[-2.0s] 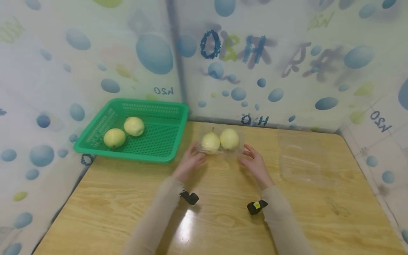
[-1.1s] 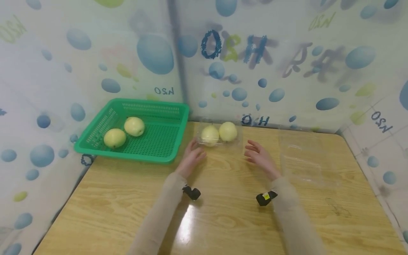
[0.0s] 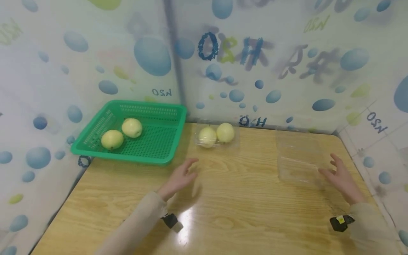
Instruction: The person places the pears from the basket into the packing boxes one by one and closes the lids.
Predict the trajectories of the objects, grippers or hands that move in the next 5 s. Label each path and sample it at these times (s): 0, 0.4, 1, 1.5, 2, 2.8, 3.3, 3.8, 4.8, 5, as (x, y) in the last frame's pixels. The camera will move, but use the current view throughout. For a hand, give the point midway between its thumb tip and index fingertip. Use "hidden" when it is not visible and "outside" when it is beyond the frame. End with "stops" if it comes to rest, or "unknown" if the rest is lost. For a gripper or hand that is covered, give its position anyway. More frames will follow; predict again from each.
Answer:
clear plastic clamshell box: (300, 158) (297, 161) (283, 167) (270, 169) (259, 173) stops
left hand: (194, 166) (193, 170) (190, 174) (190, 176) (191, 177) (193, 176) (185, 152) (164, 117) (137, 117) (135, 118)
right hand: (324, 160) (320, 163) (305, 167) (294, 169) (281, 177) stops

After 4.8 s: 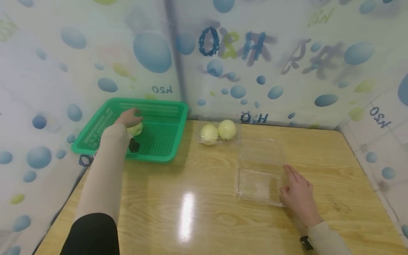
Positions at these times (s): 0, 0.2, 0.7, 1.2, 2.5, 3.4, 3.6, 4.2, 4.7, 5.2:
pale yellow pear: (135, 127) (135, 128) (134, 128) (138, 131) (148, 124) (182, 123) (192, 127) (227, 151) (255, 172) (256, 181)
left hand: (138, 115) (136, 116) (128, 121) (134, 121) (150, 119) (186, 122) (195, 127) (230, 151) (256, 169) (258, 177)

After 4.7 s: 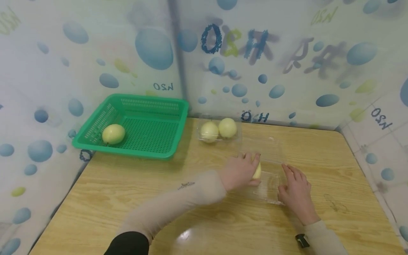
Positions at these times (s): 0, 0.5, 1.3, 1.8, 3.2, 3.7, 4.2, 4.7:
pale yellow pear: (254, 171) (255, 179) (255, 182) (256, 182) (253, 183) stops
left hand: (256, 168) (258, 176) (258, 181) (260, 181) (230, 157) (210, 126) (171, 104) (139, 99)

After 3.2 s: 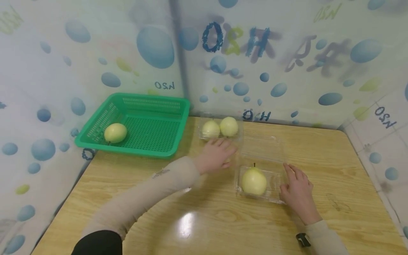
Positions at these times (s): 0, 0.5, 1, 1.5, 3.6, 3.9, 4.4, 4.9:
pale yellow pear: (115, 133) (115, 133) (115, 133) hidden hidden (128, 121) (151, 107) (178, 112)
left hand: (232, 156) (211, 125) (172, 103) (140, 98) unknown

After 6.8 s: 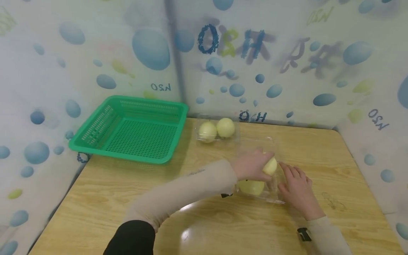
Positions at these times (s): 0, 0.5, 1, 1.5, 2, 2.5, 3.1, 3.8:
pale yellow pear: (268, 165) (276, 168) (273, 179) stops
left hand: (269, 167) (277, 171) (279, 175) (272, 172) (249, 161) (233, 148) (230, 151) (238, 148)
right hand: (278, 173) (279, 174) (278, 174) (278, 176) (278, 176) (280, 175) (282, 161) (284, 151)

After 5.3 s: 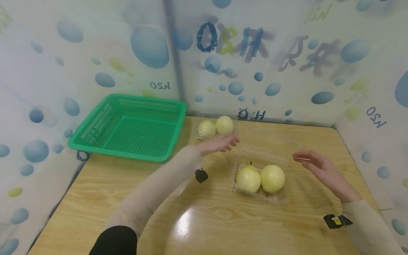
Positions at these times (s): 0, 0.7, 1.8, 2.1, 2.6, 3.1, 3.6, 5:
clear plastic clamshell box: (262, 169) (263, 175) (262, 178) (261, 178) (262, 178) (261, 177) (262, 178) (257, 168)
pale yellow pear: (249, 179) (249, 179) (249, 179) (249, 179) (249, 179) (249, 179) (249, 179) (246, 169)
pale yellow pear: (273, 178) (273, 178) (273, 178) (273, 178) (273, 178) (273, 178) (273, 178) (269, 168)
left hand: (235, 138) (236, 150) (231, 181) (231, 181) (232, 179) (229, 182) (231, 186) (222, 171)
right hand: (295, 158) (302, 173) (291, 196) (289, 201) (283, 200) (283, 201) (282, 199) (277, 185)

